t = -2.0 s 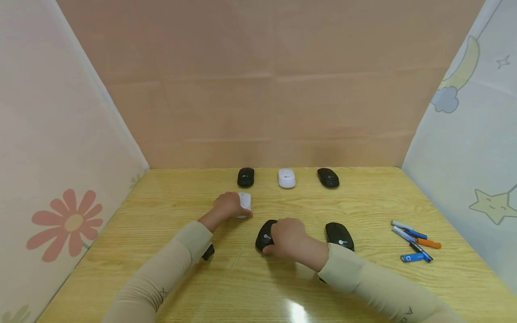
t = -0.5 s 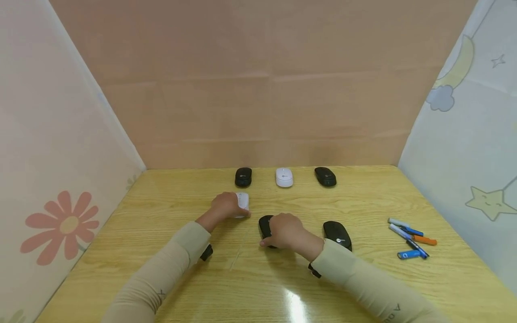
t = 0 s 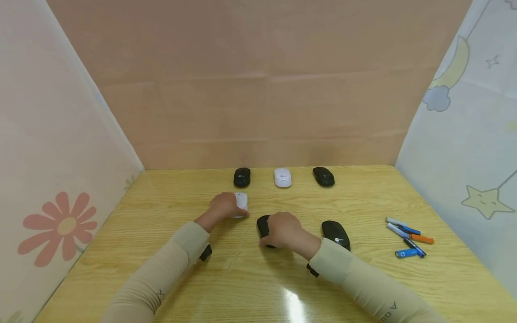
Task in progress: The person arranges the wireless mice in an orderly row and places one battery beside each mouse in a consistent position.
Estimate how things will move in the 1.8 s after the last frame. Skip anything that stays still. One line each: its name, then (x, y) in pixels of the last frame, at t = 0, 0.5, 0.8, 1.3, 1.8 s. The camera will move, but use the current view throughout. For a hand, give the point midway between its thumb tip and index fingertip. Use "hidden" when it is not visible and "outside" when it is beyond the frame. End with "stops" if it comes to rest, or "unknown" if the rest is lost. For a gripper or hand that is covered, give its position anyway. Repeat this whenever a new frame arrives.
black wireless mouse: (266, 230) (273, 217) (280, 208) (283, 203) (283, 203)
right hand: (271, 245) (278, 230) (283, 218) (285, 209) (285, 208)

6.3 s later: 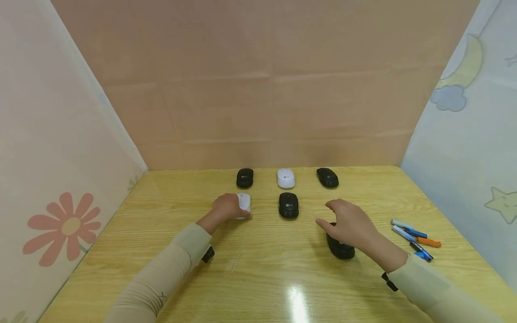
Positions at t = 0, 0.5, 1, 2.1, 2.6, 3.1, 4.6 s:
black wireless mouse: (340, 245) (340, 245) (338, 239) (338, 237) (338, 236) (340, 222) (337, 203)
right hand: (328, 216) (340, 232) (348, 253) (345, 257) (347, 255) (350, 241) (344, 212)

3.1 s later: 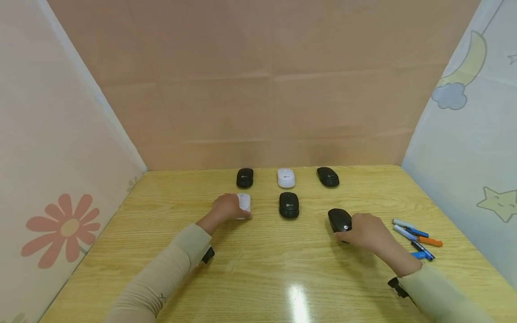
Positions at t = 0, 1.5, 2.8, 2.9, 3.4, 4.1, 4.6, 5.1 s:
black wireless mouse: (341, 223) (337, 203) stops
right hand: (350, 241) (344, 212) (344, 214) (344, 214) (344, 213) (344, 213) (343, 214) (357, 209)

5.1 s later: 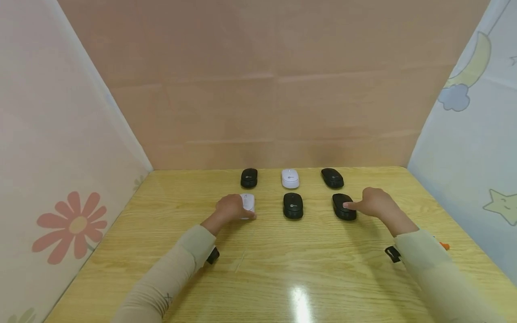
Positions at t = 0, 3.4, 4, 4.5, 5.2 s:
small silver-gray battery: hidden hidden hidden (401, 206) (363, 186)

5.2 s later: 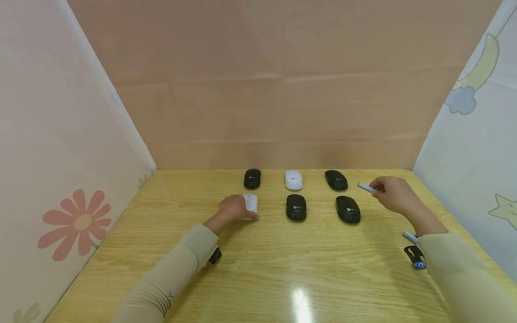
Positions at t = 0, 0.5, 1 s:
small silver-gray battery: (368, 188) (336, 181) hidden
right hand: (379, 193) (346, 184) unknown

